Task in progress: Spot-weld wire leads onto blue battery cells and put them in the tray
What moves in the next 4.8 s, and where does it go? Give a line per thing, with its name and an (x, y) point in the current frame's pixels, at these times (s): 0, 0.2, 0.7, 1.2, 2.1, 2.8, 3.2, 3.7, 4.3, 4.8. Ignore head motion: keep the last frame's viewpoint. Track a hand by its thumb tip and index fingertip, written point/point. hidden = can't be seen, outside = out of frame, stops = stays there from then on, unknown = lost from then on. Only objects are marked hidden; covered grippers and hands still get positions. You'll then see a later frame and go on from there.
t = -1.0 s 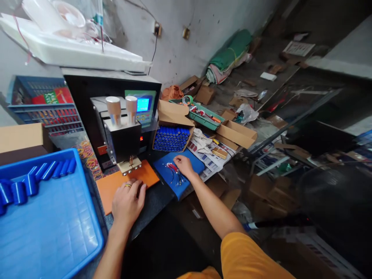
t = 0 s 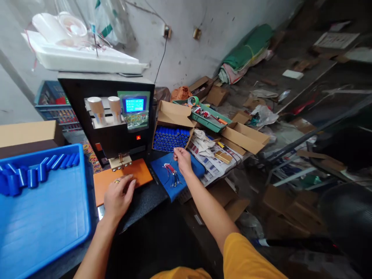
blue battery cell: hidden hidden hidden hidden (34, 165) (122, 171) stops
red and black wire lead: (176, 160) (167, 164) (156, 173) (135, 180) (132, 171) (133, 167) (126, 166) stops
left hand: (135, 181)/(135, 177) (149, 179)/(148, 175) (156, 175)/(154, 176) (138, 180)/(136, 185) (43, 163)/(39, 164) (128, 173)/(126, 169) stops
right hand: (174, 147)/(174, 151) (169, 152)/(168, 156) (159, 162)/(157, 164) (136, 178)/(137, 179) (134, 166)/(135, 169) (135, 163)/(136, 166) (126, 164)/(125, 166) (125, 165)/(125, 166) (125, 164)/(125, 167) (128, 167)/(130, 171)

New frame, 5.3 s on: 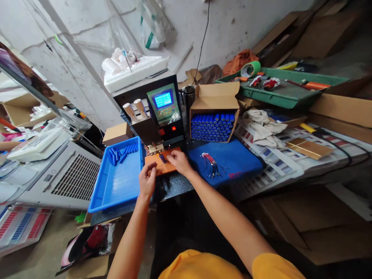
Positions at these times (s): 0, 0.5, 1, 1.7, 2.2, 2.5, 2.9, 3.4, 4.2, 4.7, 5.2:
blue battery cell: (163, 158) (163, 158) (162, 157) (159, 161) (160, 158) (160, 157) (160, 157) (160, 158) (161, 158) (170, 162) (213, 129)
red and black wire lead: (166, 160) (165, 161) (166, 161) (167, 160) (167, 159) (163, 155) (162, 155) (162, 155) (164, 158) (175, 165) hidden
left hand: (156, 166)/(156, 162) (158, 165)/(158, 166) (163, 162)/(163, 163) (162, 162)/(162, 158) (164, 160)/(164, 158) (164, 160)/(163, 156) (163, 160)/(163, 156) (163, 160)/(163, 156) (164, 160)/(164, 157) (167, 166)/(165, 161) (168, 169)/(166, 166)
right hand: (167, 155)/(171, 161) (166, 156)/(170, 162) (166, 158)/(168, 160) (169, 153)/(171, 157) (168, 152)/(169, 157) (164, 153)/(165, 156) (163, 154)/(164, 157) (163, 154)/(164, 157) (164, 158)/(164, 158) (169, 162)/(168, 165) (210, 135)/(208, 126)

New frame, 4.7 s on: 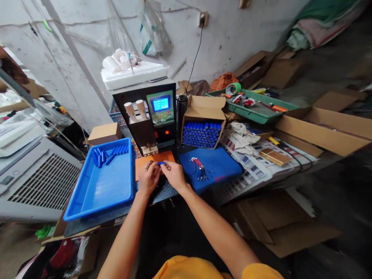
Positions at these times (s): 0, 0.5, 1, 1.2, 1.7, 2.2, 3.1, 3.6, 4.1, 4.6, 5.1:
blue battery cell: (162, 164) (203, 135) (206, 125) hidden hidden hidden hidden hidden hidden hidden hidden
red and black wire lead: hidden hidden hidden hidden hidden hidden (198, 153) (199, 156) (174, 161) (155, 163) (157, 162)
left hand: (158, 167)/(157, 163) (159, 171)/(158, 168) (160, 171)/(159, 168) (159, 171)/(158, 168) (158, 170)/(158, 168) (158, 170)/(158, 167) (160, 169)/(160, 166) (167, 170)/(166, 167) (172, 166)/(172, 165) (155, 165)/(155, 168) (111, 159)/(111, 157)
right hand: (162, 164)/(160, 167) (201, 140)/(199, 132) (206, 127)/(203, 127) (205, 129)/(202, 126) (197, 158)/(196, 160) (193, 160)/(190, 161) (196, 146)/(195, 148) (199, 144)/(199, 147) (175, 150)/(175, 153) (155, 162)/(157, 164) (157, 159)/(158, 161)

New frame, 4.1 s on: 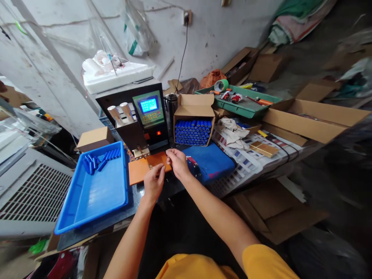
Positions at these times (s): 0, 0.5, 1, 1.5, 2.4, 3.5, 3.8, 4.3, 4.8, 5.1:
blue battery cell: hidden hidden hidden (119, 166) (146, 161) (144, 162) (145, 163) stops
red and black wire lead: (166, 162) (147, 166) (150, 164) (151, 164) (149, 158) (147, 159) (148, 160) (152, 164) (152, 165) (149, 168)
left hand: (165, 167)/(165, 166) (147, 167)/(148, 170) (103, 165)/(103, 162) (125, 166)/(124, 163) (150, 163)/(149, 159) (149, 163)/(149, 160) (150, 163)/(149, 159) (144, 164)/(144, 160) (149, 171)/(150, 170) (148, 170)/(150, 171)
right hand: (166, 151)/(167, 154) (147, 165)/(149, 166) (149, 161)/(151, 163) (152, 161)/(153, 163) (149, 156)/(148, 158) (147, 156)/(147, 158) (148, 157)/(149, 160) (151, 155)/(155, 162) (152, 154)/(156, 162) (149, 168)/(150, 168)

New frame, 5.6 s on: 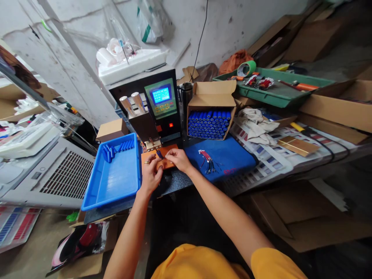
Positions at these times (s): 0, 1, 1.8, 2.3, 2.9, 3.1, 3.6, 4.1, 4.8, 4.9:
blue battery cell: (159, 154) (158, 155) (158, 155) (157, 154) (158, 154) (160, 155) (179, 152) (208, 115) hidden hidden
red and black wire lead: (164, 158) (166, 153) (160, 152) (160, 151) (161, 152) (164, 155) hidden hidden hidden hidden
left hand: (161, 164)/(163, 158) (162, 157)/(162, 156) (161, 156)/(162, 155) (161, 156)/(161, 156) (161, 156)/(162, 156) (163, 157)/(162, 155) (168, 163)/(163, 158) stops
right hand: (165, 155)/(167, 158) (167, 148)/(169, 154) (160, 149)/(161, 153) (160, 150)/(160, 152) (161, 152)/(160, 153) (163, 157)/(162, 157) (181, 152)/(179, 150) (207, 120)/(205, 113) (218, 128)/(215, 125) (214, 141)/(211, 142)

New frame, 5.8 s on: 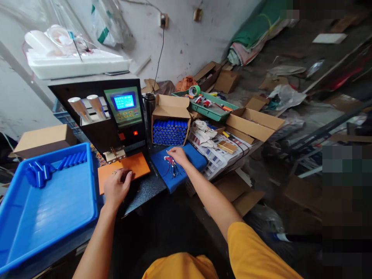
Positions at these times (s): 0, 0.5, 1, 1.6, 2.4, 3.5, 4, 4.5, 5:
blue battery cell: hidden hidden hidden hidden hidden (44, 168) (43, 174) (117, 165) (121, 163)
red and black wire lead: (167, 157) (173, 154) (167, 158) (158, 164) (148, 170) (125, 166) (126, 166) (132, 164) (125, 159)
left hand: (131, 172)/(130, 171) (132, 172)/(129, 172) (136, 168)/(134, 165) (150, 169)/(150, 167) (148, 176)/(144, 171) (55, 172)/(48, 172) (49, 177)/(47, 177) (123, 168)/(122, 166) (125, 166)/(125, 163)
right hand: (167, 152)/(168, 155) (171, 147)/(172, 149) (163, 152)/(165, 153) (159, 156)/(160, 159) (146, 154)/(148, 158) (121, 164)/(126, 166) (123, 161)/(128, 164) (130, 156)/(132, 160) (125, 155)/(126, 159)

